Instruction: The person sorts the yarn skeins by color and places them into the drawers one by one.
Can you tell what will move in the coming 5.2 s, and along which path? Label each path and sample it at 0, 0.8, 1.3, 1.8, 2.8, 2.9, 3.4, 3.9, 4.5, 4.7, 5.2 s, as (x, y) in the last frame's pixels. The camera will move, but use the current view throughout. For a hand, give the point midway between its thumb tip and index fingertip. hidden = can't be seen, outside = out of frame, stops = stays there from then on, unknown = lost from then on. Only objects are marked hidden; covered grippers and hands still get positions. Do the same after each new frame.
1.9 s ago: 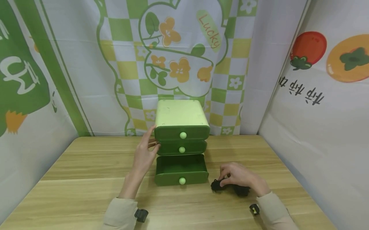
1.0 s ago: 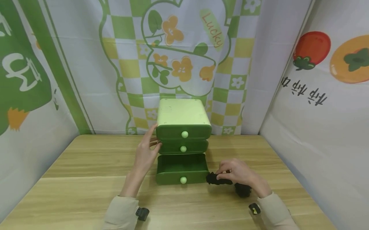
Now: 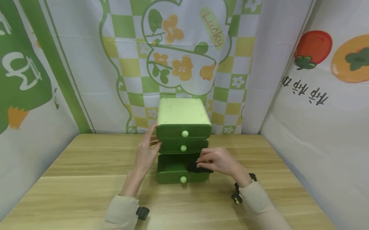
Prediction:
black yarn skein: (199, 168) (177, 166) (172, 168) stops
black yarn skein: (249, 180) (249, 180) (249, 180) (249, 180) (249, 180) (249, 180) (249, 180) (249, 180) (249, 180) (249, 180) (247, 188)
right hand: (192, 164) (173, 164) (169, 168) (169, 167) (185, 160) (187, 159) (201, 157) (218, 160) (230, 164) (233, 166) (239, 170)

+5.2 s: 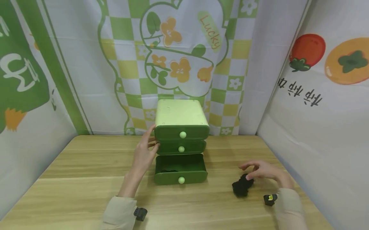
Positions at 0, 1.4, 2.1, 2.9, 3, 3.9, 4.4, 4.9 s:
black yarn skein: (243, 185) (242, 183) (231, 172) (223, 162) (221, 162) (200, 162) (194, 164) (192, 163)
right hand: (237, 171) (240, 177) (233, 170) (224, 161) (221, 160) (202, 161) (197, 162) (199, 161)

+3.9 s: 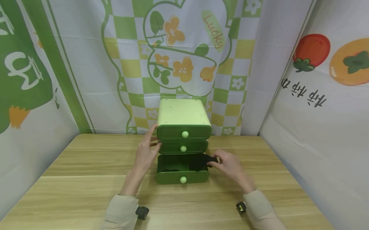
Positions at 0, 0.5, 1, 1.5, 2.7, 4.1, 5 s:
black yarn skein: (202, 162) (196, 163) (195, 163) (195, 163) (195, 163) (195, 163) hidden
green drawer with round knob: (183, 171) (183, 171) (183, 171) (183, 171) (183, 171) (182, 167) (182, 162)
right hand: (204, 160) (198, 161) (200, 160) (201, 161) (184, 177) (180, 175) (179, 166)

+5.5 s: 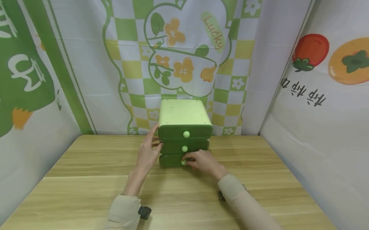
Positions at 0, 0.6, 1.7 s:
right hand: (179, 161) (180, 163) (195, 154)

